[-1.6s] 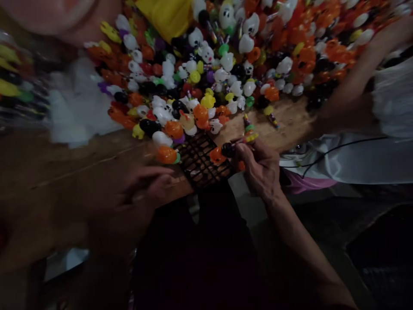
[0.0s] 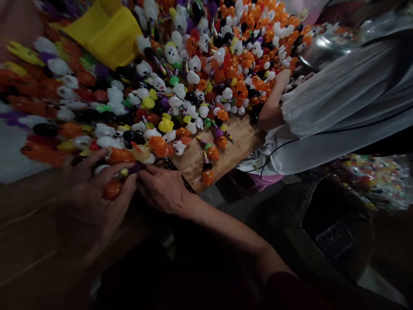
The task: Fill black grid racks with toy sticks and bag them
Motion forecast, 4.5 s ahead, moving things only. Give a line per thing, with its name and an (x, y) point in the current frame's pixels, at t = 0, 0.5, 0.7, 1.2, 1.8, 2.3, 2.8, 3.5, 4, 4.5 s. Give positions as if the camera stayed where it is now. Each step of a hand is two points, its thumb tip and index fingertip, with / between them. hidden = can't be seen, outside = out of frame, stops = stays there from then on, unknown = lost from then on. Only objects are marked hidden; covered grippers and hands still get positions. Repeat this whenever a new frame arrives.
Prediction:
black round toy stick with yellow collar: (218, 124) (217, 127) (216, 128) (214, 132) (151, 169) (155, 170) (152, 175) (139, 175) (119, 177) (121, 181)
right hand: (136, 186)/(136, 183) (231, 133)/(230, 134) (229, 137)/(229, 139) (222, 151)/(218, 153) (160, 177)/(162, 176) (162, 177)/(157, 176) (147, 183)/(146, 187) (141, 183)/(140, 182) (137, 185)/(137, 183) (200, 146)/(193, 142)

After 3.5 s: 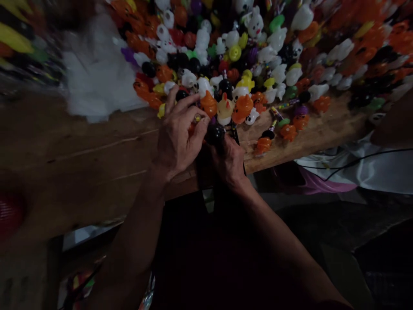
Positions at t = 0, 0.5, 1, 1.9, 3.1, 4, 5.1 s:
small white toy stick with yellow collar: hidden hidden hidden hidden hidden (239, 145) (223, 130)
left hand: (207, 117)/(208, 120) (224, 134)/(221, 124) (224, 138)/(219, 124) (210, 139)/(212, 126) (218, 139)/(218, 129) (212, 142)/(213, 130) (204, 146)/(216, 107)
right hand: (210, 143)/(210, 142) (209, 144)/(207, 142) (281, 122)/(272, 115) (259, 98)/(250, 104) (261, 45)/(255, 53) (250, 149)/(246, 154) (219, 137)/(213, 136)

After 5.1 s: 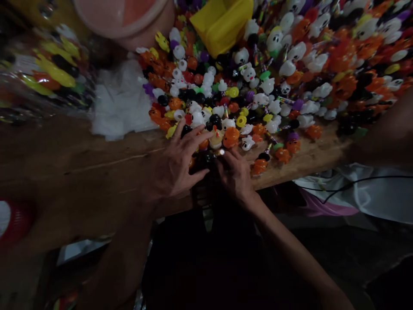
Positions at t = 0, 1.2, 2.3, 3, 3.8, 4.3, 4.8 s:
small white toy stick with yellow collar: (221, 153) (212, 157) (212, 157) hidden hidden hidden hidden
orange pumpkin toy stick with black hat: (260, 164) (260, 164) (228, 152) (218, 151) (217, 152) (223, 151) (223, 151)
left hand: (204, 167)/(215, 137) (218, 161)/(218, 147) (211, 160)/(215, 143) (213, 163)/(217, 143) (222, 156)/(224, 145) (229, 155)/(225, 146) (230, 153)/(228, 145)
right hand: (217, 159)/(212, 158) (248, 162)/(240, 157) (228, 166)/(225, 167) (216, 163)/(218, 168) (214, 168)/(216, 165) (276, 166)/(272, 159) (288, 123)/(283, 124)

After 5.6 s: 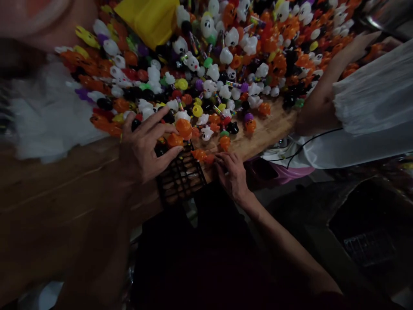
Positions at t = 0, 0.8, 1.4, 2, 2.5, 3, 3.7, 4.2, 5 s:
white ghost toy stick with green collar: hidden hidden hidden hidden (216, 66) (201, 143) (203, 148) (189, 146) (188, 148)
left hand: (181, 142)/(178, 134) (179, 142)/(180, 135) (179, 144)/(180, 135) (181, 140)/(180, 134) (179, 141)/(179, 132) (176, 143)/(176, 135) (175, 143)/(177, 132) (176, 144)/(178, 135) (183, 128)/(187, 123)
right hand: (215, 162)/(213, 158) (197, 93)/(198, 95) (194, 84)/(193, 92) (213, 53)/(205, 61) (237, 78)/(233, 74) (211, 158)/(206, 156) (219, 159)/(212, 151) (189, 142)/(188, 141) (238, 118)/(233, 118)

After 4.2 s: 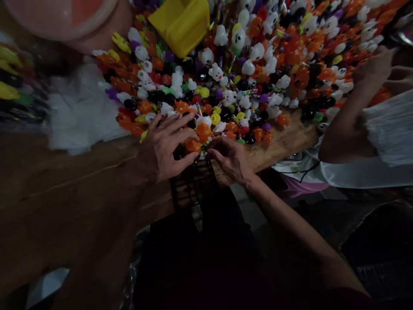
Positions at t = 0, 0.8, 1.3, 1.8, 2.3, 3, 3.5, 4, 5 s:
glossy black round toy stick: hidden hidden hidden hidden hidden (237, 86) (233, 92) (226, 148) (213, 151)
left hand: (194, 150)/(197, 141) (203, 135)/(206, 130) (203, 137)/(206, 118) (203, 135)/(204, 116) (199, 137)/(204, 119) (201, 134)/(207, 115) (202, 132)/(207, 118) (202, 132)/(200, 116) (194, 126)/(204, 124)
right hand: (205, 148)/(205, 147) (256, 128)/(250, 128) (253, 115)/(251, 113) (260, 138)/(261, 141) (233, 171)/(228, 165) (256, 85)/(250, 83) (252, 92)/(246, 88) (213, 156)/(213, 158) (211, 160)/(210, 159)

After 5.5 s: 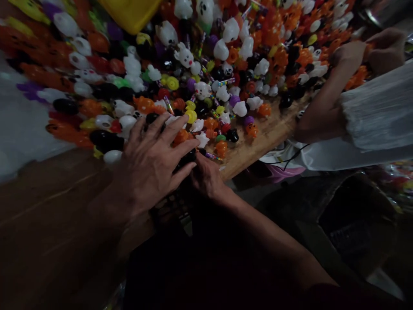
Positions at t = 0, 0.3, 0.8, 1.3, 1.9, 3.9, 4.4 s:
glossy black round toy stick: (187, 158) (183, 155) (175, 138) (175, 138) (175, 138) (175, 138) hidden
black grid rack: (176, 198) (176, 198) (168, 197) (183, 181) (180, 186) stops
orange pumpkin toy stick with green collar: (221, 148) (221, 148) (213, 152) (211, 156) (242, 134) hidden hidden
white toy stick with purple collar: hidden hidden hidden hidden hidden (203, 67) (172, 168)
toy stick with black collar and yellow tip: hidden hidden hidden hidden hidden (28, 156) (122, 245)
right hand: (188, 167)/(186, 167) (192, 168)/(189, 165) (215, 159)/(211, 143) (218, 153)/(209, 144) (237, 155)/(237, 151) (197, 74)/(200, 65) unknown

